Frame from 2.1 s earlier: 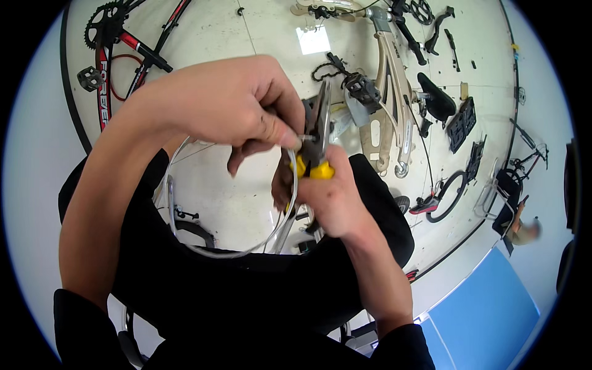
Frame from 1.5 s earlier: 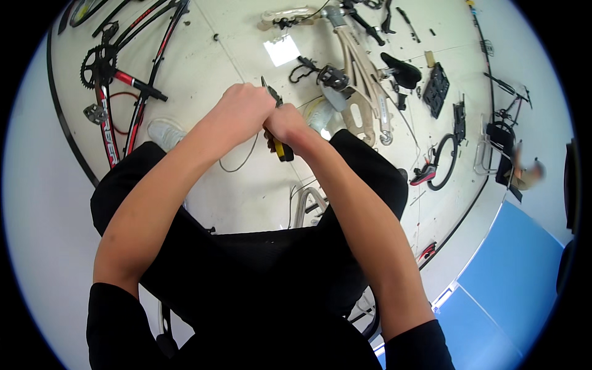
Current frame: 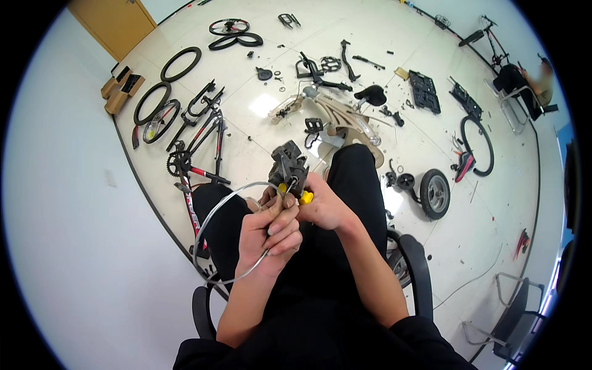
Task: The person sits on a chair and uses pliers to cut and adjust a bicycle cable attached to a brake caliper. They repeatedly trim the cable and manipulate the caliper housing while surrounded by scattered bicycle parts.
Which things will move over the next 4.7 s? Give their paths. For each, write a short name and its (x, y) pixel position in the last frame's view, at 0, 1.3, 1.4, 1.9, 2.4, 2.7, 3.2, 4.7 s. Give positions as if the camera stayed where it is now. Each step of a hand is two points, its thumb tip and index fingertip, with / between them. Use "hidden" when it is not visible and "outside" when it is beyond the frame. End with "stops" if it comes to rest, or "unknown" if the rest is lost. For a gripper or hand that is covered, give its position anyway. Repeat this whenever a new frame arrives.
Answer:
yellow-handled needle-nose pliers: (294, 188) (259, 139) (258, 137) (268, 133) (267, 146) (270, 140) (272, 143) (269, 138)
coiled silver brake cable: (236, 233) (237, 142) (237, 153) (253, 156) (251, 159) (248, 151) (250, 156) (254, 155)
dark grey brake caliper: (288, 162) (260, 131) (257, 127) (266, 124) (266, 136) (267, 129) (268, 134) (264, 133)
left hand: (274, 199)/(287, 201) (248, 139)/(254, 139) (245, 137)/(250, 141) (257, 134)/(257, 138) (248, 149)/(252, 146) (248, 144)/(252, 138) (249, 146)/(254, 141) (257, 140)/(258, 138)
right hand: (290, 212)/(276, 197) (261, 151)/(259, 154) (262, 146)/(259, 149) (275, 140)/(273, 143) (270, 152)/(269, 156) (269, 147)/(270, 150) (273, 148)/(276, 150) (269, 147)/(268, 148)

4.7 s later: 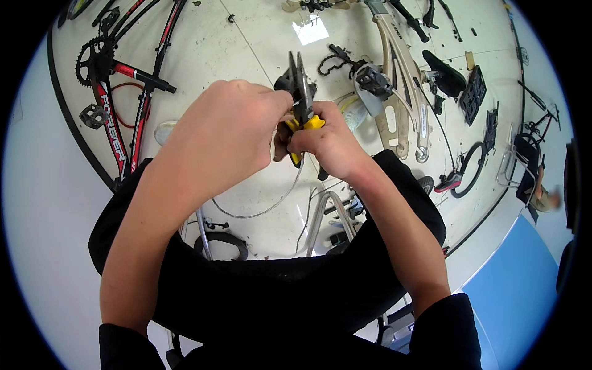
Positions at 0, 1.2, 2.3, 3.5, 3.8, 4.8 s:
yellow-handled needle-nose pliers: (302, 111) (308, 118) (296, 126) (328, 151) (323, 148) (316, 152)
coiled silver brake cable: (254, 176) (254, 183) (243, 184) (243, 231) (261, 219) (258, 212)
dark grey brake caliper: (294, 88) (289, 80) (293, 92) (313, 107) (304, 101) (300, 90)
left hand: (273, 120)/(277, 112) (260, 129)/(269, 125) (259, 123)/(263, 123) (300, 147)/(294, 155) (305, 146)/(303, 150) (294, 133)/(295, 139)
right hand: (293, 140)/(289, 139) (298, 147)/(289, 143) (274, 150)/(267, 140) (357, 133)/(295, 179) (361, 116)/(293, 168) (310, 110)/(268, 147)

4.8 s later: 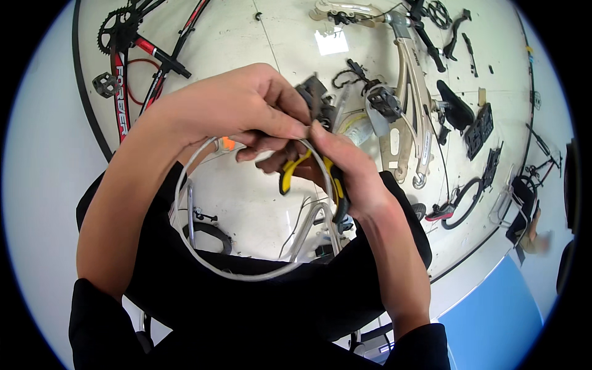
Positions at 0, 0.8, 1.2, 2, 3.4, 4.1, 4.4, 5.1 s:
yellow-handled needle-nose pliers: (319, 159) (310, 147) (305, 148) (280, 137) (320, 233) (316, 208) (308, 179) (301, 167)
coiled silver brake cable: (253, 208) (222, 216) (225, 222) (223, 197) (220, 243) (232, 229) (222, 218) (205, 199)
dark grey brake caliper: (314, 97) (308, 104) (313, 105) (290, 108) (322, 174) (318, 157) (307, 139) (297, 130)
left hand: (302, 138)/(302, 144) (284, 143)/(285, 146) (280, 150)/(286, 154) (258, 143)/(254, 141) (287, 225)/(300, 220) (282, 201)/(289, 203) (276, 178)/(279, 177) (262, 157)/(262, 158)
right hand: (321, 118)/(274, 147) (322, 195)/(275, 152) (291, 187)/(283, 178) (277, 164)/(269, 161) (309, 271)/(276, 238) (298, 237)/(277, 216) (285, 211)/(273, 202) (287, 208)/(265, 183)

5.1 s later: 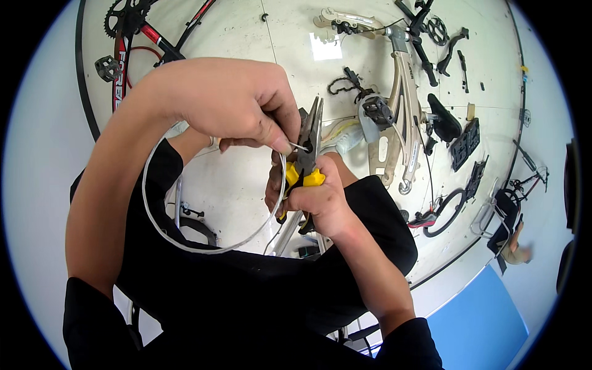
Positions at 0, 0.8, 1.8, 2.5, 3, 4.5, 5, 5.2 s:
yellow-handled needle-nose pliers: (305, 162) (287, 134) (297, 224) (309, 208) (315, 183) (302, 223) (305, 266) (310, 266)
coiled silver brake cable: (214, 185) (220, 175) (212, 233) (221, 227) (233, 213) (229, 252) (232, 300) (251, 326)
dark grey brake caliper: (304, 128) (292, 116) (307, 179) (316, 164) (319, 147) (318, 199) (324, 260) (333, 260)
left hand: (274, 148)/(272, 150) (237, 124)/(251, 120) (262, 218)/(275, 217) (280, 201)/(281, 202) (290, 171)/(289, 173) (292, 219)/(273, 221) (309, 286)/(309, 269) (318, 311)/(317, 298)
right hand: (290, 199)/(270, 174) (272, 152)/(273, 157) (280, 264)/(269, 254) (284, 237)/(267, 221) (283, 199)/(284, 207) (285, 244)/(270, 224) (284, 274)/(277, 273) (285, 278)/(279, 273)

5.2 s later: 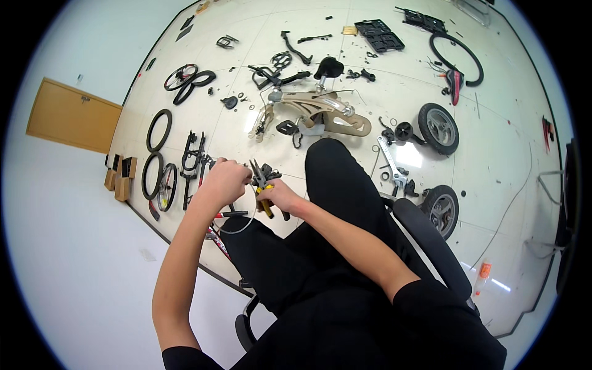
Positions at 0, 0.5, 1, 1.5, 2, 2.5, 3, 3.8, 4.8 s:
yellow-handled needle-nose pliers: (262, 184) (262, 194) (266, 192) (265, 196) stops
coiled silver brake cable: (234, 208) (240, 219) (242, 219) (239, 223) (246, 223) (248, 223) (250, 224) hidden (244, 227)
dark grey brake caliper: (267, 174) (266, 183) (270, 179) (271, 182) stops
left hand: (242, 181)/(246, 181) (243, 195)/(245, 195) (246, 193)/(247, 193) (242, 196)/(246, 196) (245, 196)/(248, 196) (247, 198)/(250, 198) (251, 205)/(253, 200) stops
right hand: (259, 196)/(258, 198) (261, 203)/(263, 208) (263, 202)/(265, 208) (261, 203)/(264, 207) (265, 204)/(268, 208) (265, 202)/(269, 206) (264, 200)/(267, 206) (264, 207)/(268, 213) (262, 206)/(269, 210)

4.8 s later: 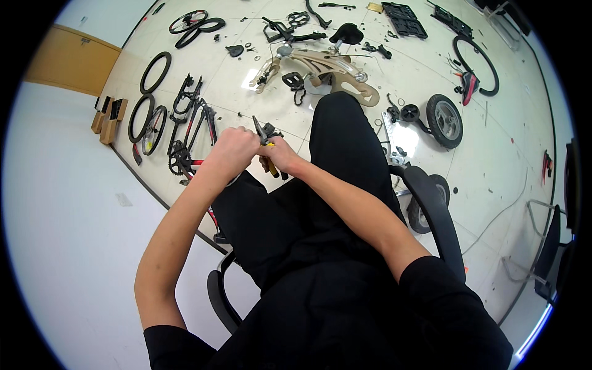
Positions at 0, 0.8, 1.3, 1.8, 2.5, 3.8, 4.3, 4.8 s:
yellow-handled needle-nose pliers: (265, 142) (238, 113) (237, 96) (241, 104) (245, 105) (260, 98) (264, 98) (254, 100)
coiled silver brake cable: (233, 171) (219, 142) (217, 118) (214, 119) (212, 120) (226, 130) stops
dark grey brake caliper: (270, 131) (233, 102) (237, 86) (243, 92) (248, 93) (256, 89) (257, 90) (248, 92)
left hand: (243, 152)/(248, 147) (224, 114)/(227, 120) (222, 102)/(230, 106) (225, 110)/(231, 109) (224, 110)/(230, 108) (234, 104)/(239, 104) stops
right hand: (255, 151)/(262, 158) (230, 111)/(238, 124) (230, 99)/(231, 109) (245, 108)/(231, 111) (248, 112)/(233, 112) (259, 116)/(251, 119) (265, 115)/(255, 117) (256, 114)/(246, 116)

